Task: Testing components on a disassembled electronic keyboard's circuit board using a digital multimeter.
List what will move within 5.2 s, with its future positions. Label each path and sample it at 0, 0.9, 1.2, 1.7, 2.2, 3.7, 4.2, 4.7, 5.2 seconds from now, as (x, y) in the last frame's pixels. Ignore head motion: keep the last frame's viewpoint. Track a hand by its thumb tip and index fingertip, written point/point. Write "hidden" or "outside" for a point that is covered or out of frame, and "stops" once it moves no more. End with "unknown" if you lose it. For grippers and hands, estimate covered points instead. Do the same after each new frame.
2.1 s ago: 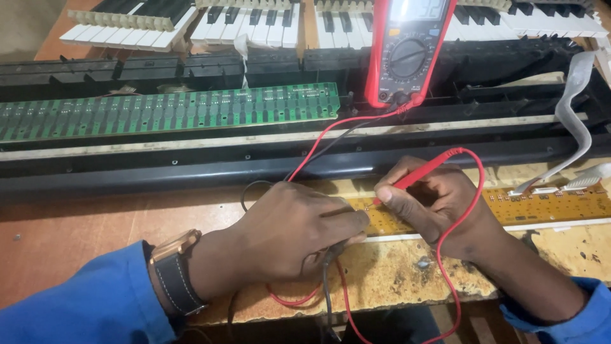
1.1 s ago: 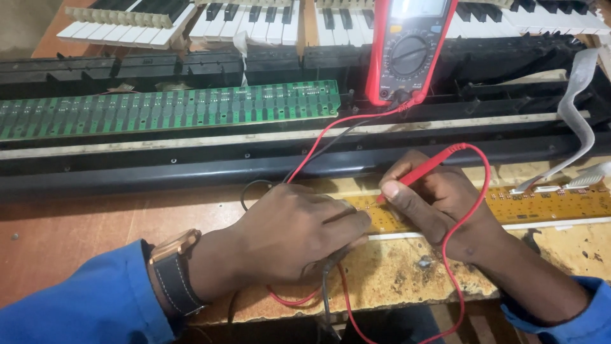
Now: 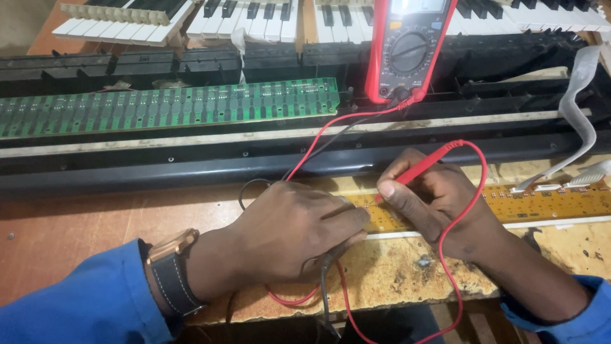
red multimeter probe: (418, 168) (415, 170) (416, 170) (436, 182) (444, 188) (316, 182) (343, 204) (329, 190) (326, 188)
black multimeter probe: (334, 252) (333, 247) (330, 246) (332, 256) (364, 255) (522, 192) (443, 243) (440, 241) (431, 237)
left hand: (361, 236)/(349, 228) (360, 233)/(351, 228) (359, 234)/(352, 226) (339, 231)/(341, 231) (363, 237)/(365, 231) (334, 191)/(338, 182) (357, 214)/(355, 204) (346, 198)/(347, 197) (343, 198)/(345, 199)
right hand: (380, 186)/(387, 199) (379, 188)/(387, 206) (382, 189)/(385, 201) (412, 186)/(398, 192) (422, 189)/(401, 182) (503, 176)/(457, 165) (399, 229)/(406, 219) (389, 233)/(396, 225) (386, 231)/(391, 225)

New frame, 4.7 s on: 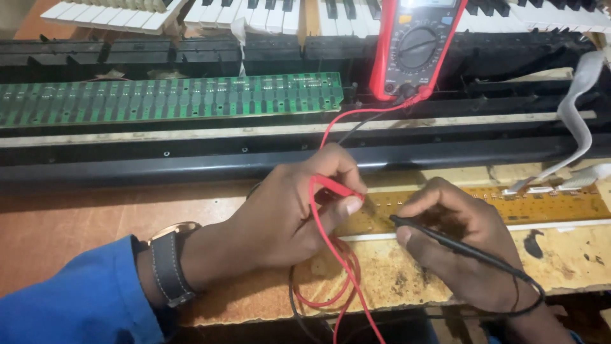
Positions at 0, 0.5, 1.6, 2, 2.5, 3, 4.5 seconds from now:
black multimeter probe: (449, 243) (439, 238) (437, 238) (435, 244) stops
right hand: (396, 233)/(403, 225) (393, 231)/(398, 225) (391, 230)/(394, 222) (389, 233)/(391, 229) (389, 232)/(391, 228) (387, 230)/(387, 226) (385, 230)/(385, 225)

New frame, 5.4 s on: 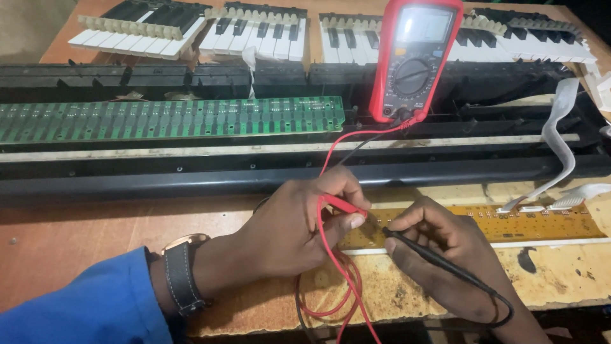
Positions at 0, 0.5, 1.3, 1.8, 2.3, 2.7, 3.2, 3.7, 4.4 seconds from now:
left hand: (364, 217)/(358, 213) (364, 217)/(357, 214) (366, 224)/(365, 219) (366, 224)/(366, 219) (364, 223)/(366, 221) (365, 223)/(364, 222) (365, 224)/(365, 223) (363, 225)/(367, 222) (365, 219)/(370, 219)

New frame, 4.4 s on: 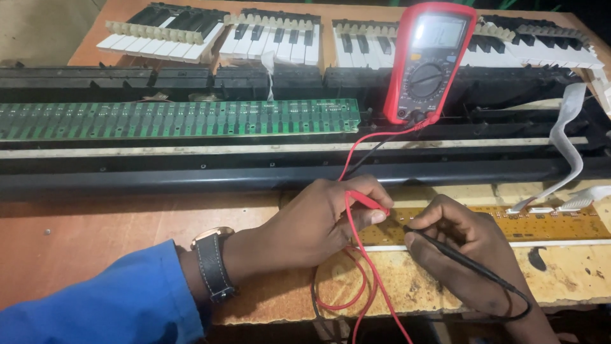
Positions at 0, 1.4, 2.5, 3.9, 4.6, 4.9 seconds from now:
red multimeter probe: (368, 203) (363, 205) (370, 212) (371, 215) stops
black multimeter probe: (452, 253) (452, 257) (450, 268) stops
left hand: (384, 215)/(388, 216) (382, 218)/(379, 222) (391, 227)/(391, 228) (392, 229)/(394, 236) (391, 227)/(392, 229) (392, 229)/(394, 231)
right hand: (407, 240)/(415, 240) (408, 246)/(414, 239) (407, 252)/(418, 254) stops

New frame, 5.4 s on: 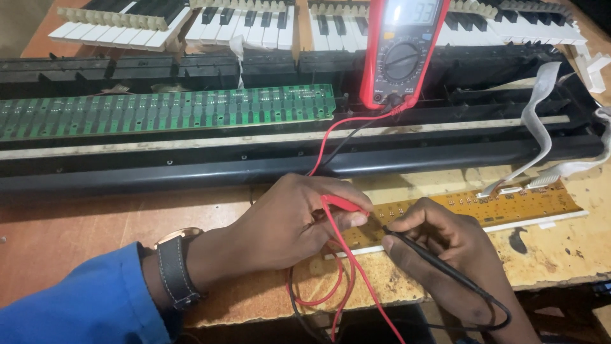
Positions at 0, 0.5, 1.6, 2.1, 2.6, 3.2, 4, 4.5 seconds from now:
red multimeter probe: (346, 204) (346, 205) (352, 211) (367, 184) (358, 191) (362, 186) stops
black multimeter probe: (431, 257) (449, 255) (443, 257) (440, 254) (440, 261) (443, 270) (449, 258) (444, 259)
left hand: (366, 218)/(371, 222) (364, 218)/(371, 221) (369, 224)/(382, 213) (390, 205)/(386, 204) (384, 210)/(384, 203) (380, 207)/(386, 200) (386, 210)/(387, 206) (382, 210)/(385, 206)
right hand: (385, 243)/(394, 243) (408, 239)/(412, 233) (404, 239)/(420, 248) (402, 239)/(420, 245) (399, 244)/(414, 256) (398, 248)/(414, 258) (407, 237)/(424, 249) (403, 240)/(417, 251)

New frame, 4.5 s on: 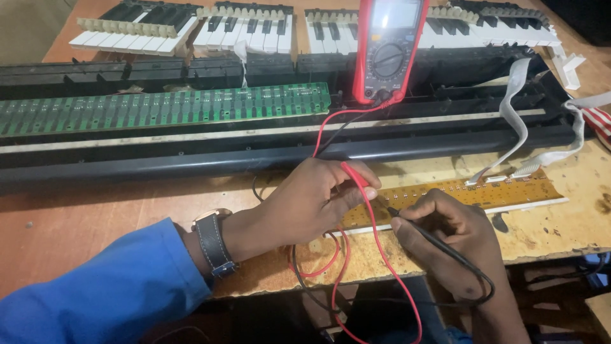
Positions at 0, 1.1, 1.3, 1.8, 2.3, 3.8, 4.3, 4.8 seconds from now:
black multimeter probe: (432, 239) (446, 236) (440, 238) stops
right hand: (395, 223)/(408, 233) (407, 215)/(417, 225) (403, 215)/(415, 229) (400, 217)/(413, 229) (399, 217)/(411, 228) (405, 215)/(415, 228) (400, 217)/(414, 231) (398, 218)/(410, 229)

